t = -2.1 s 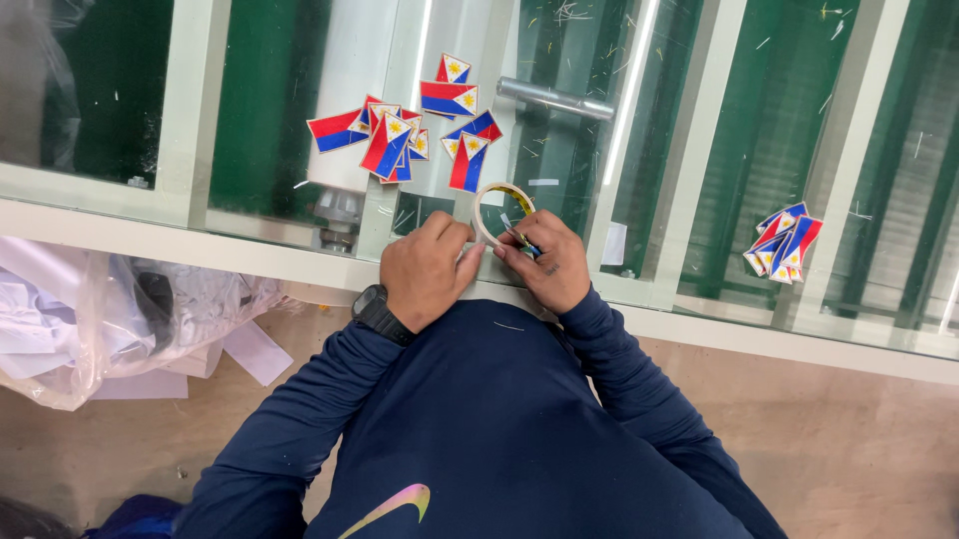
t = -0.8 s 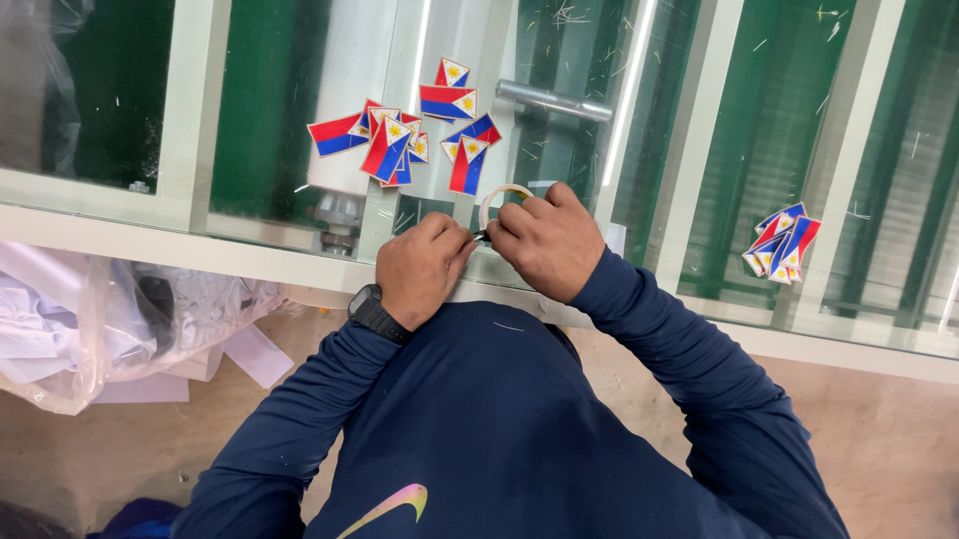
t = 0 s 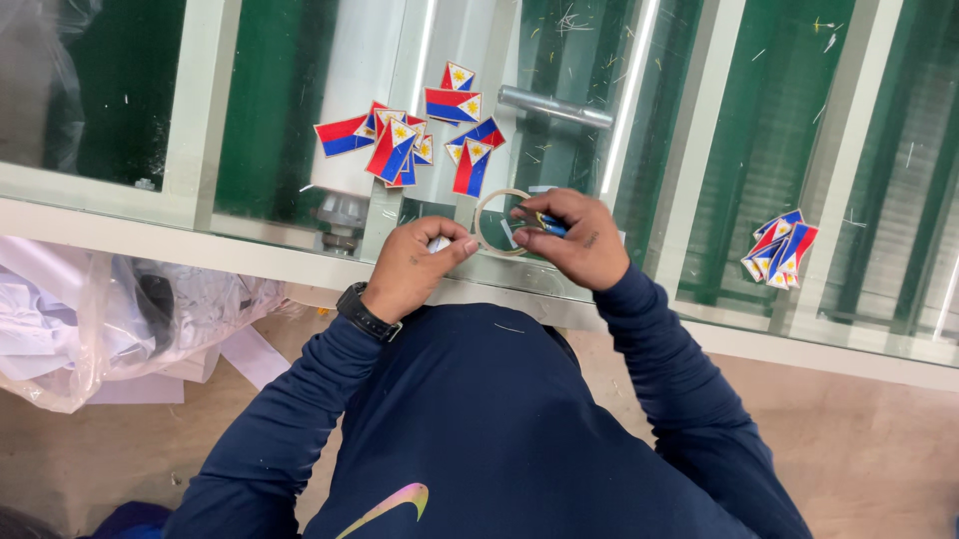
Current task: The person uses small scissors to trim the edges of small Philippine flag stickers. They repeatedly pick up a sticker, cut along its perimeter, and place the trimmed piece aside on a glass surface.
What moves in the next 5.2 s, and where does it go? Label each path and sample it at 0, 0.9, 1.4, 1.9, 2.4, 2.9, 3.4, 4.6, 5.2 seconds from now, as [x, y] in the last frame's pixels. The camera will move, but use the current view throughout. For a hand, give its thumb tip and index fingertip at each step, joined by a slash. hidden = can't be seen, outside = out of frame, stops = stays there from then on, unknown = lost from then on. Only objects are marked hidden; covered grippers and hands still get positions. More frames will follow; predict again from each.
small thread-snip scissors: [542, 222] [570, 272] [565, 327] [556, 351] [558, 376] [549, 374] [545, 375] [588, 266] [574, 269]
Philippine flag sticker: [439, 244] [509, 249] [522, 254] [541, 292] [541, 322] [533, 329] [526, 333] [518, 271] [522, 268]
left hand: [473, 244]/[471, 242] [501, 261]/[510, 215] [510, 279]/[505, 197] [519, 288]/[544, 229] [533, 304]/[576, 256] [529, 314]/[573, 262] [520, 321]/[562, 273] [500, 271]/[496, 266] [504, 267]/[501, 264]
right hand: [515, 242]/[518, 218] [537, 259]/[545, 252] [548, 283]/[559, 278] [548, 300]/[544, 303] [542, 326]/[540, 331] [534, 328]/[530, 331] [537, 330]/[524, 331] [566, 270]/[533, 270] [540, 266]/[539, 264]

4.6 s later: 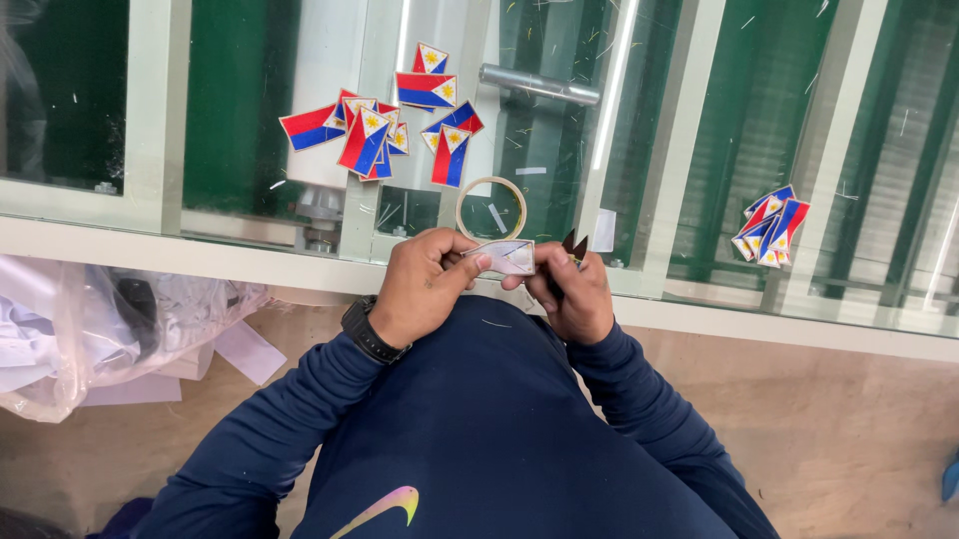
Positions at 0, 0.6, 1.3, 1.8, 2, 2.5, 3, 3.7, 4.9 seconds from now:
small thread-snip scissors: [574, 250] [561, 253] [572, 261] [833, 308] [786, 275] [642, 296] [640, 283] stops
Philippine flag sticker: [503, 258] [508, 253] [523, 271] [800, 247] [797, 235] stops
left hand: [485, 259]/[480, 253] [488, 255]/[485, 251] [514, 271]/[501, 277] [502, 261]/[513, 246] [482, 262]/[491, 245] [473, 241]/[478, 236] outside/[772, 536] outside [758, 506]/[815, 489]
right hand: [552, 255]/[518, 257] [526, 251]/[525, 249] [543, 274]/[542, 270] [825, 278]/[842, 270] [788, 255]/[811, 245] [634, 278]/[646, 265] [629, 256]/[631, 246] stops

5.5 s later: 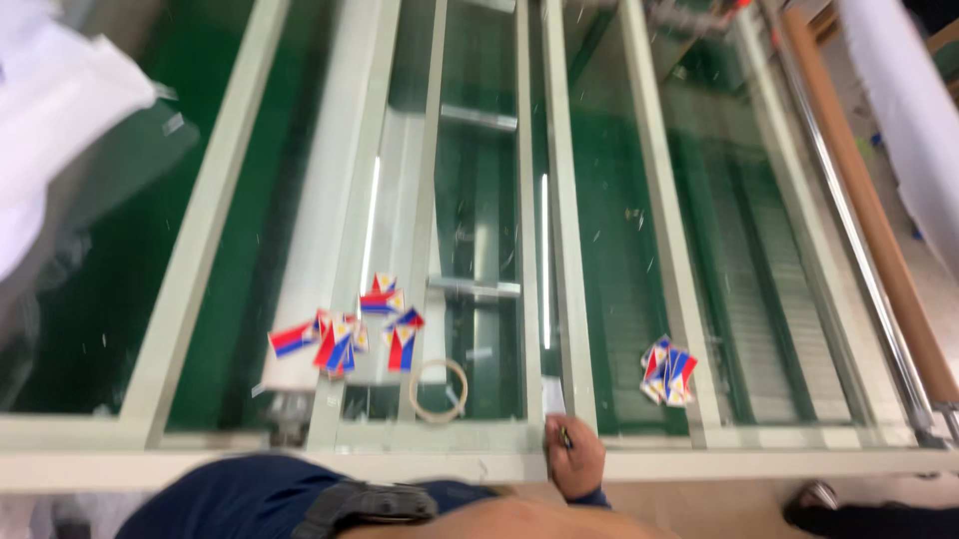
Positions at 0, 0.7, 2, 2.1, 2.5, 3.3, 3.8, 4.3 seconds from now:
small thread-snip scissors: [566, 437] [566, 432] [490, 403] [479, 408] [526, 353] [517, 401] [480, 409] [481, 405]
Philippine flag sticker: [336, 346] [344, 342] [357, 386] [386, 389] [428, 392] [425, 394] [429, 403] [410, 373]
left hand: outside/[674, 518] [376, 356]/[367, 318] [340, 382]/[350, 378] [366, 388]/[378, 380] [413, 392]/[424, 376] [419, 403]/[412, 397] [411, 406]/[426, 392] [413, 383]/[427, 379]
right hand: [546, 409]/[548, 406] [548, 404]/[551, 397] [489, 411]/[488, 385] [448, 426]/[462, 380] [507, 361]/[497, 339] [498, 412]/[496, 386] [457, 406]/[463, 412] [478, 407]/[474, 392]

